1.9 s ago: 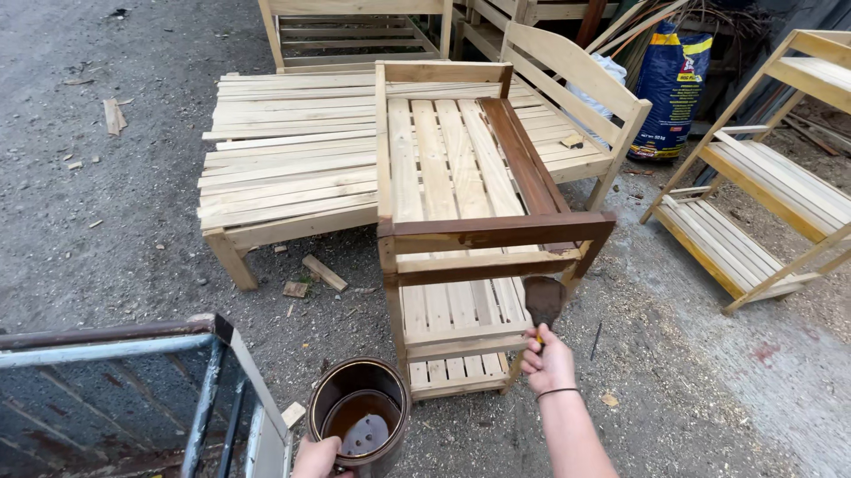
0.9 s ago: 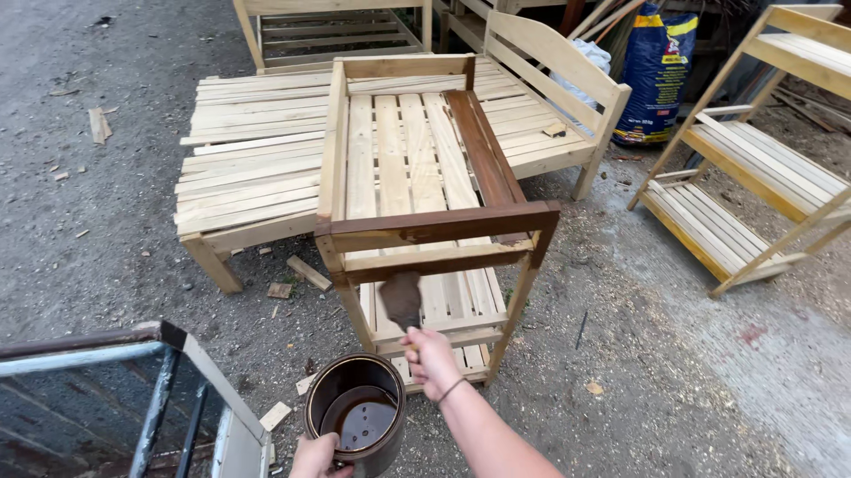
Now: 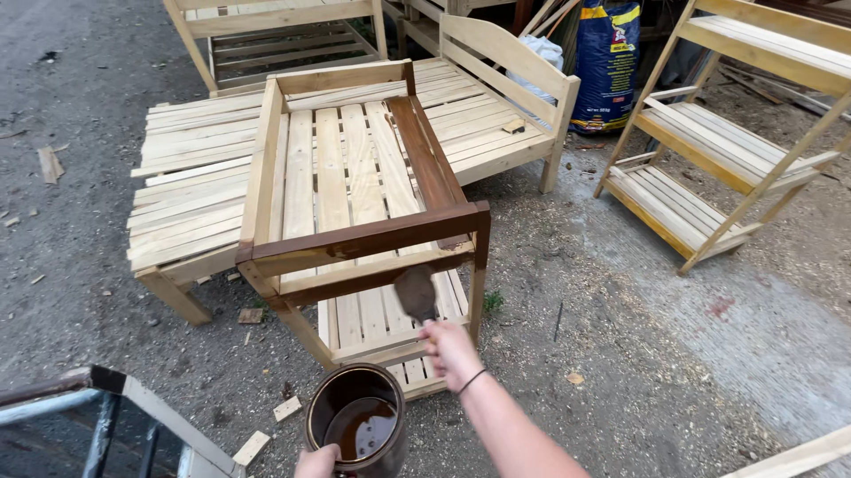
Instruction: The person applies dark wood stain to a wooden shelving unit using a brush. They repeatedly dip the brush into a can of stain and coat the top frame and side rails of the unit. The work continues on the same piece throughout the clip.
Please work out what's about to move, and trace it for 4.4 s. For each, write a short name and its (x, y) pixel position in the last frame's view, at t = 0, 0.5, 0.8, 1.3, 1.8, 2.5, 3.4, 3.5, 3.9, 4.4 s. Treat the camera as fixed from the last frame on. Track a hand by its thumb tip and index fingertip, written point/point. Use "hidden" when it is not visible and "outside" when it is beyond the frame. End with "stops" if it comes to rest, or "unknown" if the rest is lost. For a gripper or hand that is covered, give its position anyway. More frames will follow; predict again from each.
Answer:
paintbrush with yellow handle: (419, 299) (481, 275) (421, 298) (452, 294) (498, 288) (410, 395) (425, 376) (432, 367) (430, 363) (475, 307)
can of dark wood stain: (356, 418) (366, 421) (369, 425) (361, 427) (366, 428) (402, 400) (412, 398) (405, 393) (403, 374) (410, 377)
left hand: (342, 444)/(342, 429) (355, 442)/(342, 426) (359, 448)/(346, 430) (353, 457)/(337, 437) (352, 458)/(332, 438) (379, 432)/(355, 406) (389, 426)/(373, 401) (387, 423)/(370, 400) (386, 404)/(369, 385) (395, 400)/(370, 390)
right hand: (433, 318)/(428, 333) (468, 300)/(462, 309) (430, 321)/(428, 335) (451, 314)/(444, 326) (499, 306)/(489, 316) (451, 395)/(453, 394) (459, 377)/(464, 388) (470, 374)/(473, 384) (460, 391)/(466, 386) (476, 348)/(481, 344)

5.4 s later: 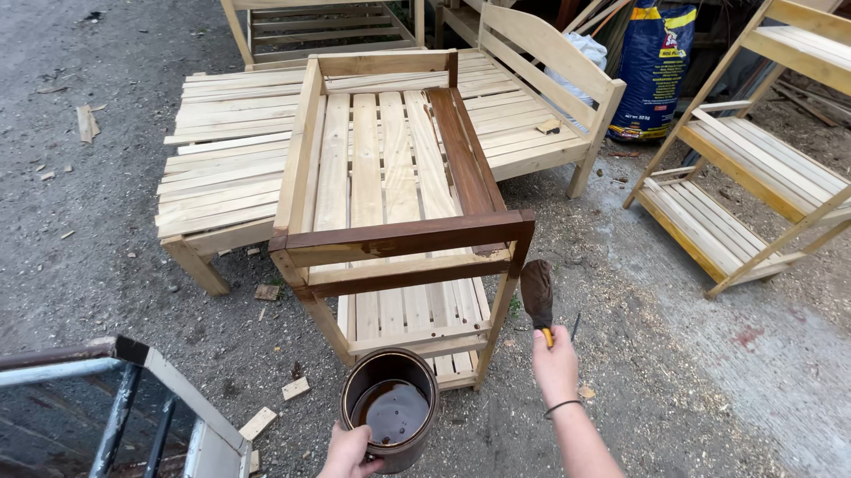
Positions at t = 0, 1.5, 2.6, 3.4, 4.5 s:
paintbrush with yellow handle: (539, 299) (517, 270) (524, 266) (516, 273) (486, 281)
right hand: (533, 327)/(540, 329) (527, 293)/(541, 296) (536, 291)/(540, 299) (526, 290)/(503, 299) (500, 294)/(477, 299)

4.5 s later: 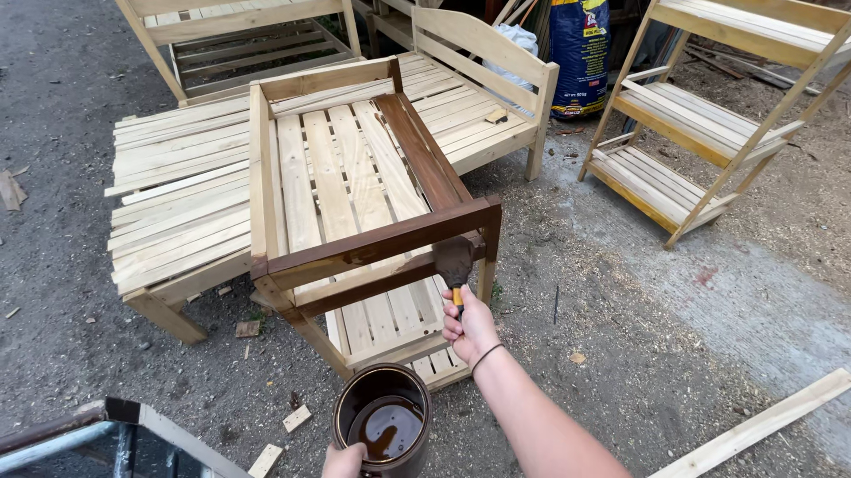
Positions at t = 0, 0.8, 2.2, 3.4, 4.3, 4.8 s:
paintbrush with yellow handle: (455, 270) (454, 265) (465, 308) (471, 292) (476, 283) (460, 277)
can of dark wood stain: (382, 420) (384, 416) (397, 389) (392, 413) (381, 421) (373, 421)
left hand: (369, 439)/(360, 416) (371, 440)/(365, 419) (371, 404)/(357, 389) (384, 432)/(367, 418) (369, 449)/(357, 435) (361, 446)/(346, 434)
right hand: (469, 279)/(450, 288) (466, 276)/(446, 283) (471, 313)/(460, 330) (465, 306)/(465, 316) (468, 299)/(467, 308) (452, 304)/(452, 311)

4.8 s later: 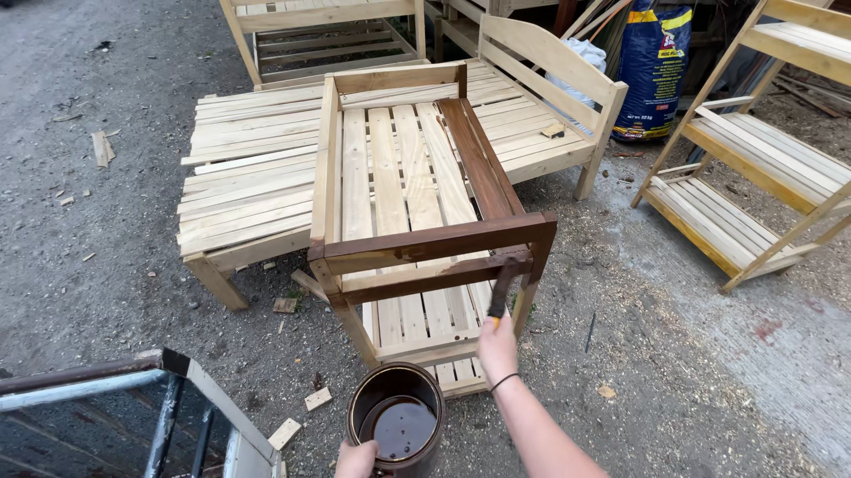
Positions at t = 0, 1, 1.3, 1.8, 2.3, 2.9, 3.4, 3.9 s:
paintbrush with yellow handle: (501, 291) (535, 292) (537, 282) (538, 287) (528, 289) (437, 303) (496, 291) (376, 336)
can of dark wood stain: (395, 418) (402, 421) (401, 419) (402, 420) (403, 420) (394, 422) (374, 426) (357, 430)
left hand: (381, 440)/(367, 425) (390, 435)/(385, 414) (387, 439)/(380, 418) (388, 441)/(370, 422) (391, 438)/(376, 420) (378, 445)/(363, 418) (358, 450)/(344, 428) (342, 448)/(330, 436)
right hand: (490, 317)/(488, 324) (536, 322)/(544, 328) (534, 311)/(537, 319) (534, 311)/(530, 324) (526, 312)/(528, 324) (453, 335)/(453, 341) (487, 314)/(481, 326) (395, 354)/(400, 359)

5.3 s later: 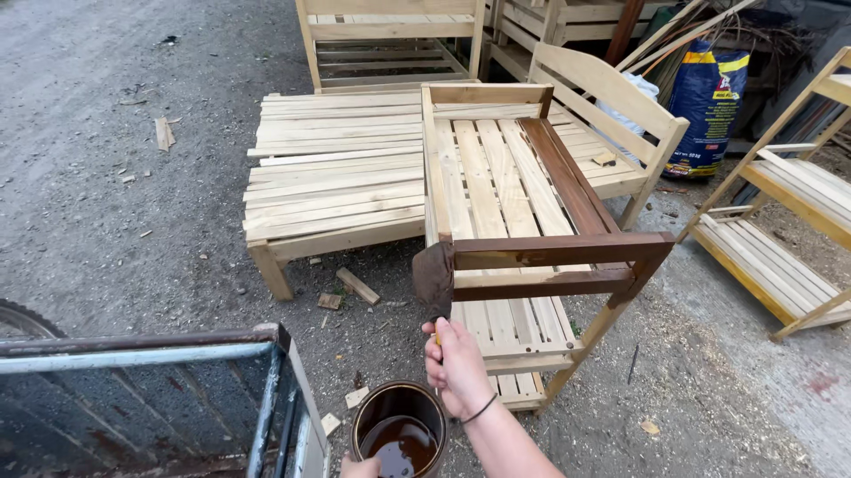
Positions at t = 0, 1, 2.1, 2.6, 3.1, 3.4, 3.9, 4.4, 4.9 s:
paintbrush with yellow handle: (433, 287) (459, 312) (445, 311) (459, 279) (542, 281) (468, 278) (530, 278) (412, 289) (591, 277)
can of dark wood stain: (400, 433) (398, 431) (399, 434) (398, 434) (408, 435) (412, 435) (423, 438) (416, 431) (421, 425)
left hand: (383, 453)/(348, 448) (387, 444)/(364, 431) (385, 452)/(360, 440) (386, 453)/(364, 443) (393, 452)/(370, 438) (399, 457)/(377, 443) (410, 451)/(390, 438) (405, 446)/(383, 433) (410, 443)/(386, 429)
right hand: (443, 323)/(428, 332) (456, 346)/(456, 358) (444, 333)/(437, 345) (474, 320)/(466, 326) (527, 314)/(521, 324) (453, 313)/(455, 319) (536, 317)/(526, 328) (428, 325)/(431, 336) (573, 308)/(563, 316)

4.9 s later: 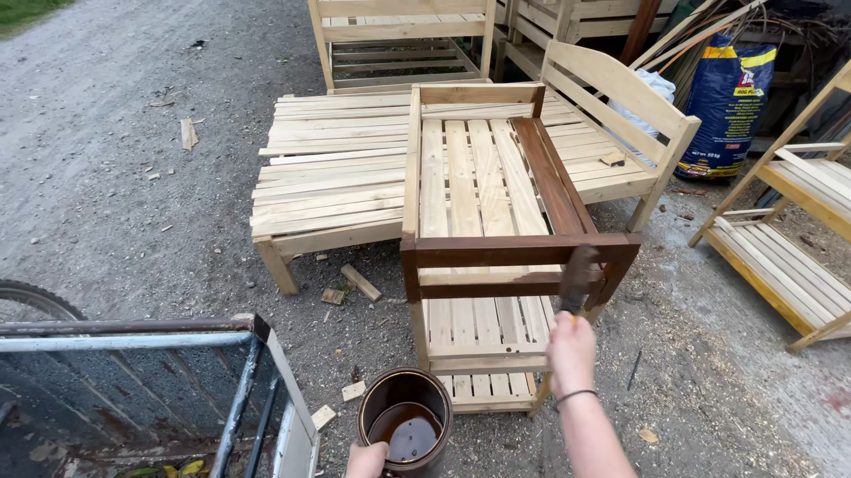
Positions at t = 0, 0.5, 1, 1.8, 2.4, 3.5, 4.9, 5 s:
paintbrush with yellow handle: (577, 280) (417, 285) (529, 282) (551, 285) (434, 266) (447, 291) (407, 253) (400, 263)
can of dark wood stain: (406, 421) (406, 421) (410, 397) (407, 382) (406, 398) (408, 400) (390, 414) (389, 414)
left hand: (392, 437)/(373, 423) (392, 441)/(373, 425) (392, 419)/(376, 403) (390, 405)/(371, 392) (386, 418)/(370, 405) (391, 414)/(376, 401) (371, 433)/(353, 422) (370, 433)/(353, 422)
right hand: (557, 311)/(548, 319) (428, 322)/(424, 333) (516, 321)/(508, 332) (536, 320)/(525, 327) (444, 304)/(440, 310) (452, 332)/(448, 343) (415, 300)/(403, 311) (414, 310)/(401, 319)

